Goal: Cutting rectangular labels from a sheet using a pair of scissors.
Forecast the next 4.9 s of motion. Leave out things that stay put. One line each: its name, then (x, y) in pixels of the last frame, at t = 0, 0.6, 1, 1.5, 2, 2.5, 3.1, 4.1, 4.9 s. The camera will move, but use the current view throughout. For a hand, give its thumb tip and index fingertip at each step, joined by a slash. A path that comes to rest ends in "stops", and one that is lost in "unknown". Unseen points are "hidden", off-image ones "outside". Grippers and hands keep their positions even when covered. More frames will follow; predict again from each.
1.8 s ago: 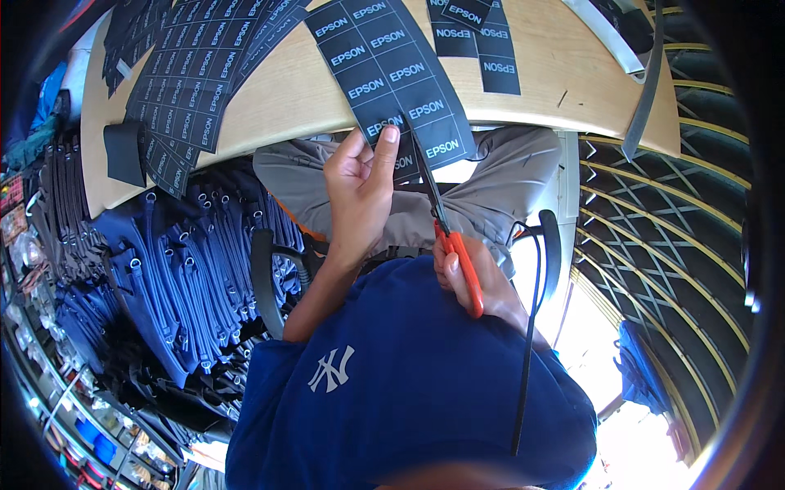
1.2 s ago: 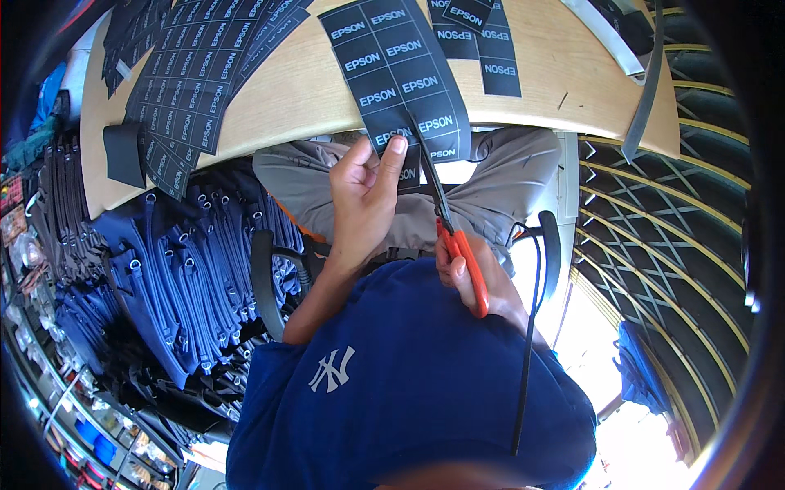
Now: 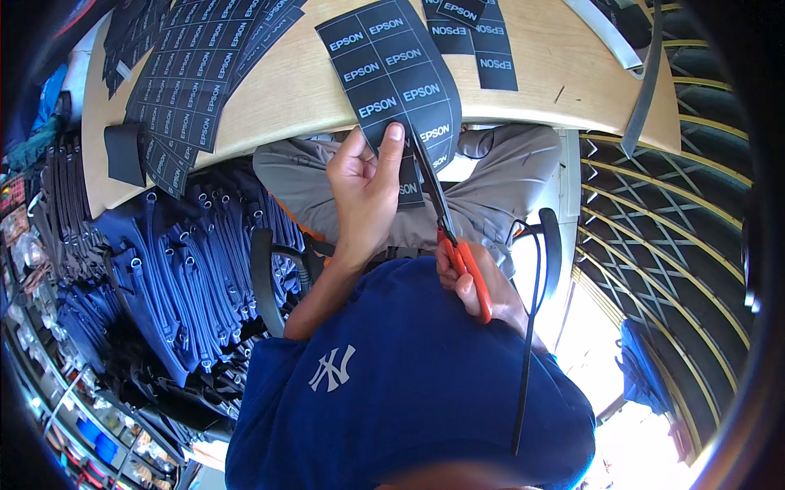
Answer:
black EPSON label sheet: (392, 92) (417, 106) (419, 105) (416, 106) (411, 104) (416, 107) (404, 107) (423, 110) (420, 110)
left hand: (393, 132)/(402, 125) (413, 139)/(415, 142) (413, 138)/(416, 147) (413, 139)/(415, 146) (412, 141)/(413, 151) (420, 150)/(411, 172) (393, 120)/(404, 121) (415, 135)/(420, 144) (411, 119)/(417, 130)
right hand: (460, 283)/(452, 275) (463, 269)/(449, 267) (448, 245)/(444, 266) (441, 244)/(448, 269) (439, 255)/(442, 268) (446, 242)/(445, 263) (439, 254)/(447, 273) (451, 244)/(446, 269) (448, 262)/(444, 265)

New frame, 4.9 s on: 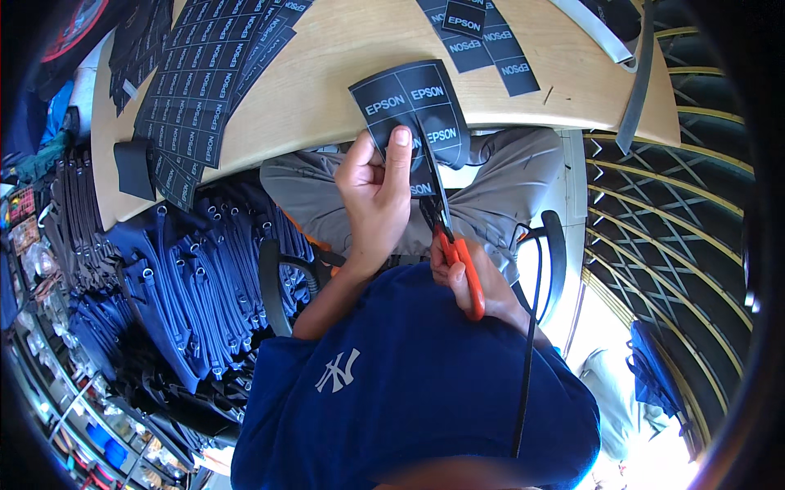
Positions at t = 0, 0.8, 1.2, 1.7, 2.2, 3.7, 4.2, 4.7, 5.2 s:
orange-handled scissors: (445, 232) (443, 236) (443, 236) (445, 235) (443, 237) (434, 198) (434, 83) (494, 38) (504, 12)
black EPSON label sheet: (411, 120) (407, 113) (409, 113) (416, 121) (406, 127) (408, 106) (354, 24) (363, 37) (348, 11)
left hand: (402, 130)/(409, 140) (386, 135)/(398, 136) (391, 129)/(399, 129) (401, 134)/(403, 149) (385, 115)/(394, 120) (390, 93)/(394, 101) outside/(366, 3) outside outside
right hand: (445, 268)/(444, 271) (434, 259)/(437, 273) (433, 271)/(440, 271) (430, 265)/(440, 265) (429, 269)/(441, 269) (435, 255)/(438, 244) (434, 93)/(432, 150) (540, 65)/(481, 110) (545, 28)/(488, 70)

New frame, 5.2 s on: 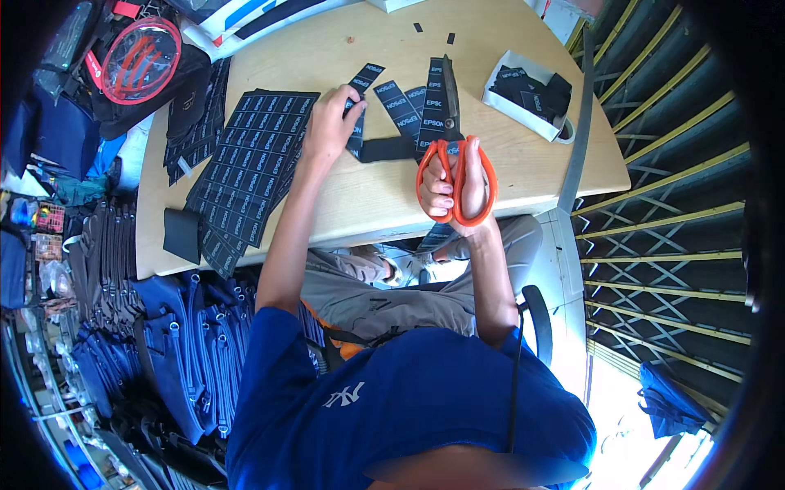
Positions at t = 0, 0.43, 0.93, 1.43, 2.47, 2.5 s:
orange-handled scissors: (453, 132) (446, 106) (489, 111) (517, 221) (503, 265) (500, 267)
black EPSON label sheet: (356, 137) (346, 115) stops
black EPSON label strip: (437, 238) (437, 238) (409, 233) (368, 98) (380, 84) (380, 84)
black EPSON label strip: (434, 104) (434, 104) (434, 104) (434, 104) (429, 127) (425, 130)
left hand: (363, 103)/(351, 92) (434, 226)/(429, 193) (423, 209)/(427, 199) (359, 77)/(353, 60) (413, 168)/(406, 143) (409, 179)/(405, 157)
right hand: (482, 136)/(446, 178) (457, 103)/(434, 141) (494, 128)/(465, 151) (480, 253)/(492, 241) (477, 301)/(478, 266) (478, 296)/(479, 264)

